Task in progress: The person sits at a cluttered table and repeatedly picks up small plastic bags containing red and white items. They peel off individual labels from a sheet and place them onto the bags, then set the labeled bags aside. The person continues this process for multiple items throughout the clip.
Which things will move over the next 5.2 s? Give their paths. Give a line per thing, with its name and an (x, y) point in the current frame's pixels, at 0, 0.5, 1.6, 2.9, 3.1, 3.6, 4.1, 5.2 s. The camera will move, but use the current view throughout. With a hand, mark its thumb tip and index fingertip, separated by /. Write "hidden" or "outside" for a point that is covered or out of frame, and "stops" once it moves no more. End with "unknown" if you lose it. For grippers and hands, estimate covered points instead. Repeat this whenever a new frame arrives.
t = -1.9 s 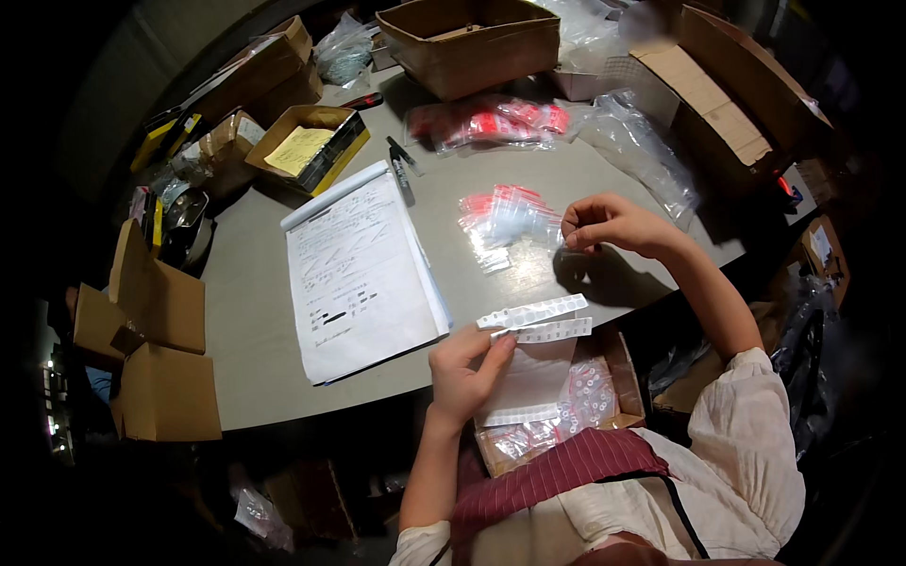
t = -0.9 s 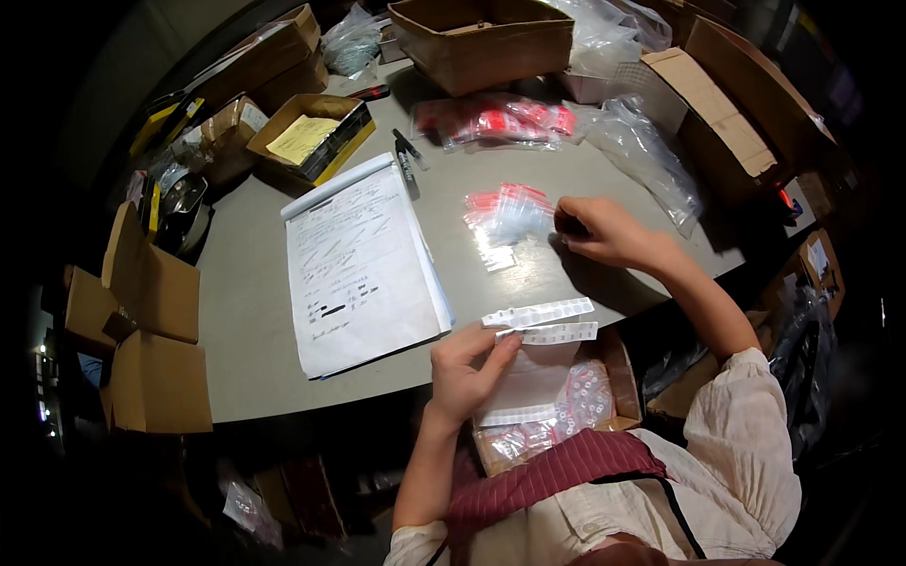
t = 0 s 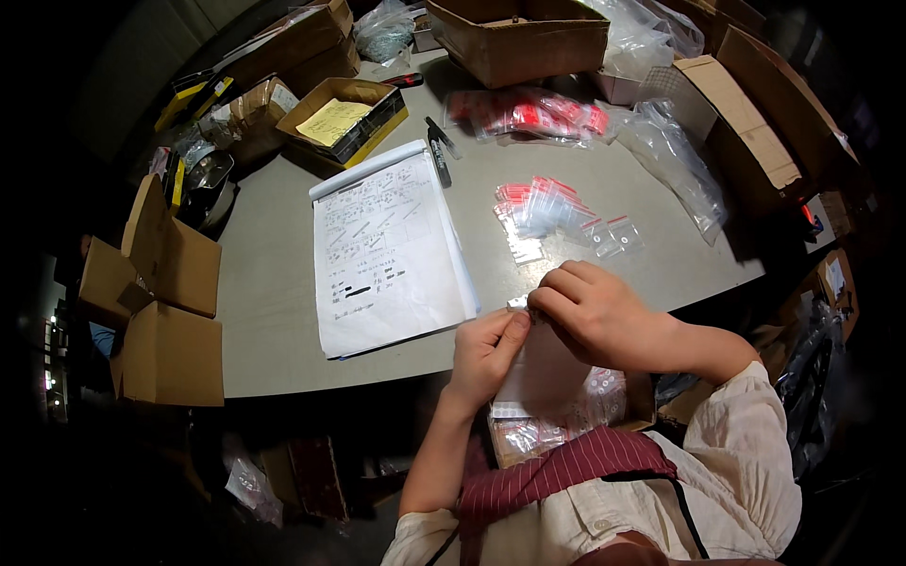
small clear zip bag: hidden hidden hidden hidden hidden hidden (573, 214) (598, 227)
left hand: (525, 317)/(520, 339) (513, 302)/(516, 335) (515, 312)/(519, 325) (527, 325)/(520, 331) (530, 330)/(525, 332) (528, 329)/(528, 328) (530, 327)/(523, 336) (535, 334)/(530, 333)
right hand: (561, 323)/(544, 305) (557, 337)/(547, 319) (609, 238)/(605, 223) (552, 304)/(543, 284) (546, 308)/(531, 289) (551, 324)/(542, 313) (582, 218)/(574, 199) (565, 304)/(555, 281)

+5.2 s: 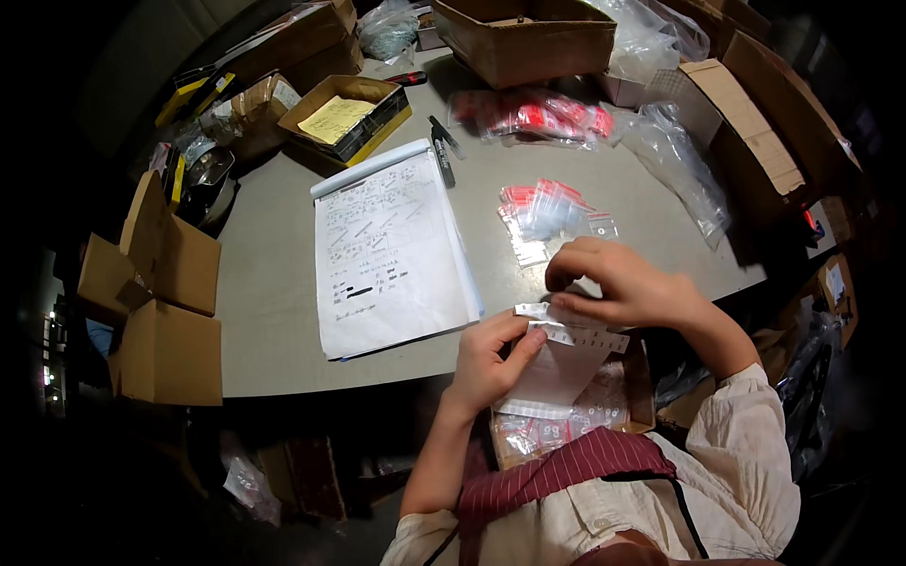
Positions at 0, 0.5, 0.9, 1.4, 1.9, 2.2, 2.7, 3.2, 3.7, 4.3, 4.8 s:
white sticker label sheets: (558, 362) (548, 367) (557, 361) (555, 358) (559, 368) (560, 357) (560, 344) (553, 349) stops
small clear zip bag: (603, 229) (603, 229) (603, 229) (603, 229) (603, 229) (603, 229) (626, 237) hidden hidden hidden hidden
small clear zip bag: hidden hidden (572, 211) (587, 213) (605, 214) (605, 214) (605, 214) (605, 214) (605, 214) (605, 214) (597, 209)
left hand: (539, 337)/(534, 336) (543, 336)/(538, 338) (539, 336)/(538, 330) (535, 332)/(538, 326) (533, 326)/(535, 331) (532, 327)/(532, 329) (515, 328)/(521, 340) (510, 319)/(518, 328) (519, 313)/(525, 317) (511, 305)/(517, 311) (512, 329)/(519, 329)
right hand: (570, 307)/(560, 284) (566, 320)/(554, 299) (582, 218)/(584, 208) (578, 259)/(572, 232) (561, 325)/(547, 310) (624, 224)/(622, 217) (639, 245)/(648, 218) (612, 325)/(616, 298) (595, 339)/(577, 299) (599, 318)/(591, 298) (605, 215)/(609, 199)

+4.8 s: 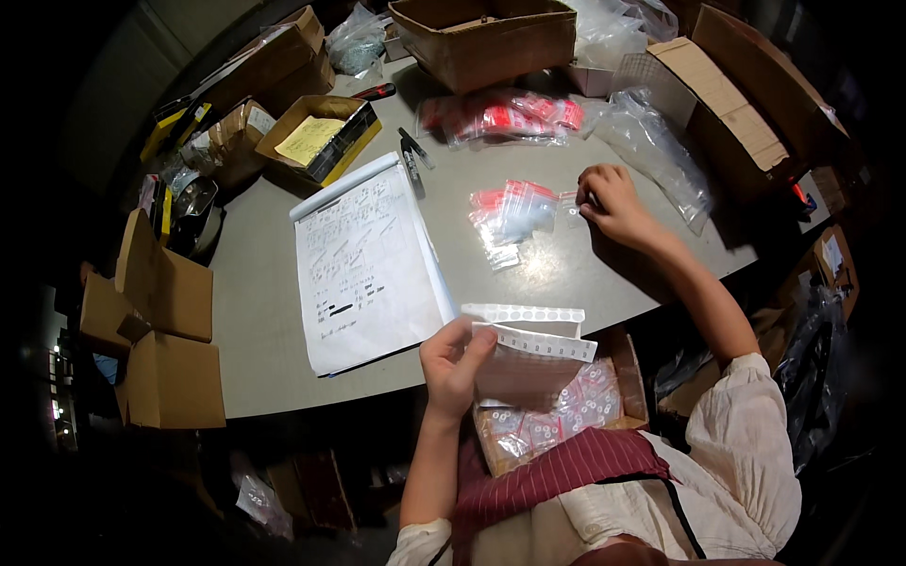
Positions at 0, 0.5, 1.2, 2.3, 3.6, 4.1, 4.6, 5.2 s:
white sticker label sheets: (529, 357) (521, 345) (523, 346) (540, 359) (536, 359) (500, 366) (488, 378) (514, 351)
small clear zip bag: (572, 204) (587, 305) hidden (582, 322) (582, 322) (582, 322) hidden hidden
left hand: (487, 336)/(495, 335) (481, 333)/(487, 331) (474, 314)/(483, 317) (505, 347)/(505, 345) (509, 347)/(508, 350) (417, 335)/(433, 312) (392, 328)/(419, 318) (481, 325)/(478, 301)
right hand: (581, 209)/(583, 193) (595, 304)/(595, 284) (591, 314)/(578, 300) (586, 245)/(589, 231) (534, 295)/(531, 279) (588, 254)/(585, 230) (611, 349)/(582, 341) (551, 300)/(526, 282)

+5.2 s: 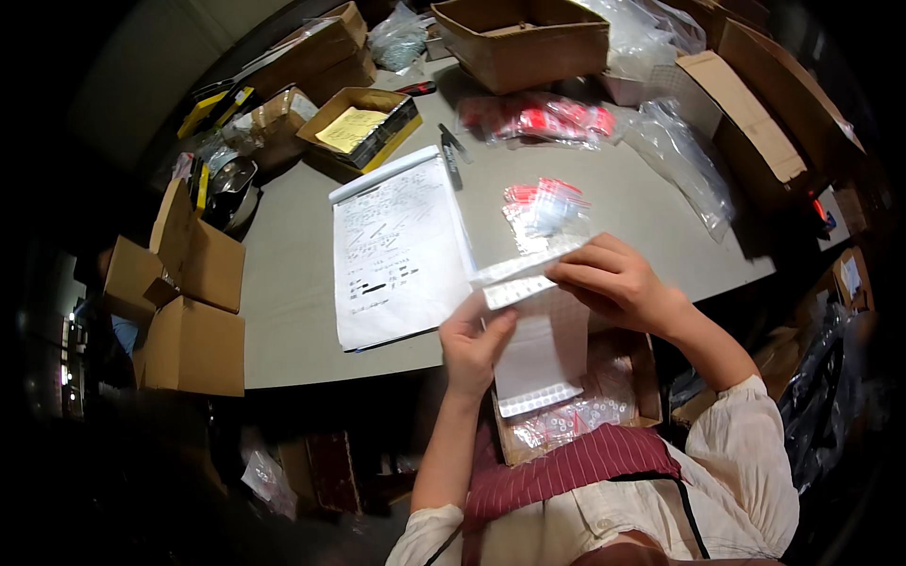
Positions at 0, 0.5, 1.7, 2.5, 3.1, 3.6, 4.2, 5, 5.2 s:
white sticker label sheets: (539, 337) (556, 335) (552, 344) (556, 352) (539, 357) stops
small clear zip bag: hidden hidden hidden hidden (593, 193) (601, 201) (608, 200) (617, 199) (617, 199)
left hand: (510, 310)/(508, 288) (505, 296)/(515, 294) (511, 304)/(509, 290) (523, 288)/(518, 280) (511, 293)/(512, 286) stops
right hand: (577, 291)/(555, 271) (584, 285)/(573, 279) (586, 319)/(572, 289) (584, 291)/(583, 278) (606, 199)/(607, 187) (601, 199)/(607, 184) (613, 219)/(607, 203) (579, 295)/(576, 278) (586, 294)/(580, 278)

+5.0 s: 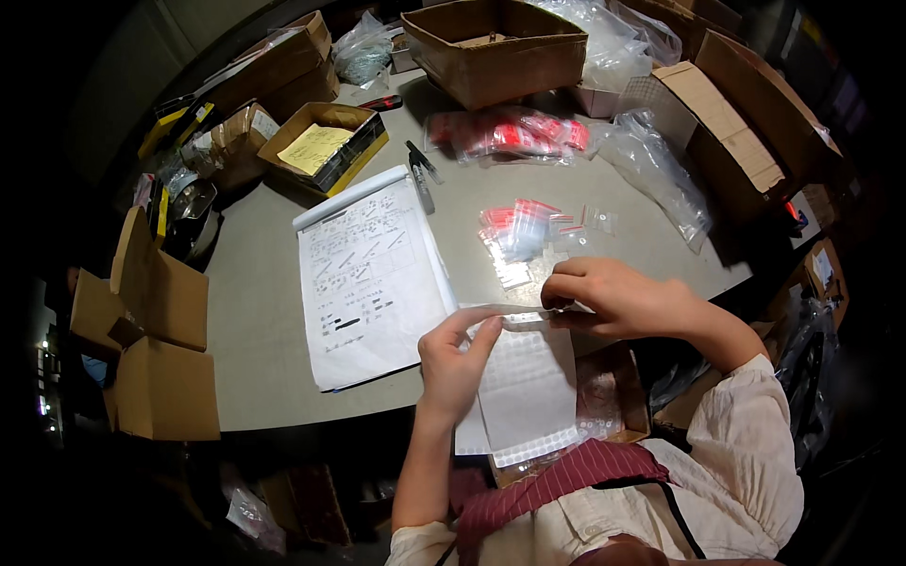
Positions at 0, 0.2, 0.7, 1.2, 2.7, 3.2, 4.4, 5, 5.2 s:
small clear zip bag: (572, 238) (572, 238) (572, 238) (572, 238) (572, 238) (598, 228) (609, 231) stops
small clear zip bag: hidden hidden hidden hidden hidden hidden hidden (564, 224) (588, 225)
right hand: (564, 320)/(560, 304) (570, 318)/(564, 303) (582, 314)/(571, 300) (573, 320)/(564, 307) (564, 223)/(565, 213) (587, 214)/(594, 200) (558, 319)/(537, 304) (571, 224)/(586, 208) (593, 228)/(605, 209)

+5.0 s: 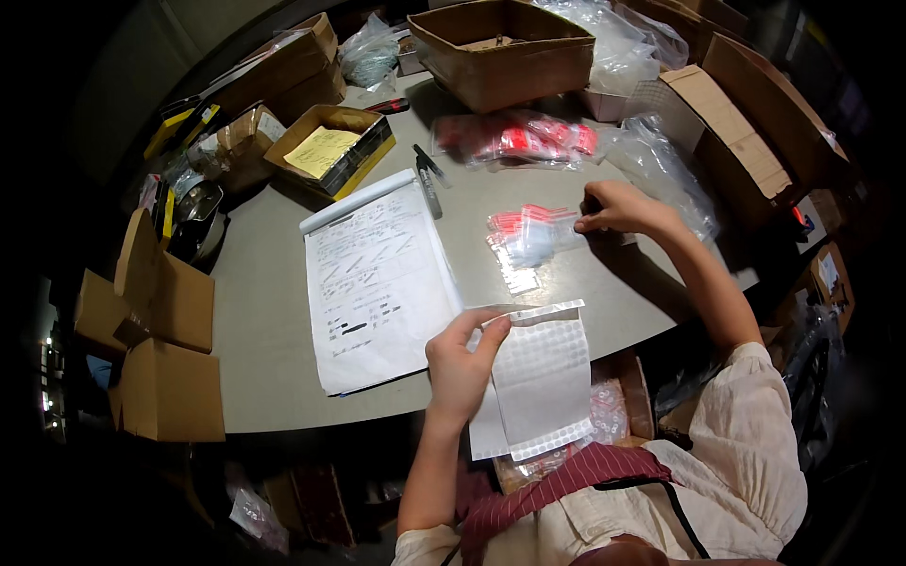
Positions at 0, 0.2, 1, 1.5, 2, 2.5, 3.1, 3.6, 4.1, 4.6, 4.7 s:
small clear zip bag: (569, 229) (594, 230) (592, 226) (592, 226) (592, 226) (592, 226) (592, 226) hidden hidden hidden hidden
small clear zip bag: hidden hidden hidden hidden hidden (564, 230) (568, 231) (573, 239) (577, 245) stops
right hand: (576, 229)/(592, 213) (599, 233)/(610, 214) (564, 281)/(567, 261) (551, 323)/(522, 305) (554, 337)/(532, 322) (567, 231)/(570, 219) (546, 321)/(533, 295) (562, 246)/(559, 234) (595, 247)/(597, 240) (597, 250)/(595, 236) (595, 245)/(593, 227)

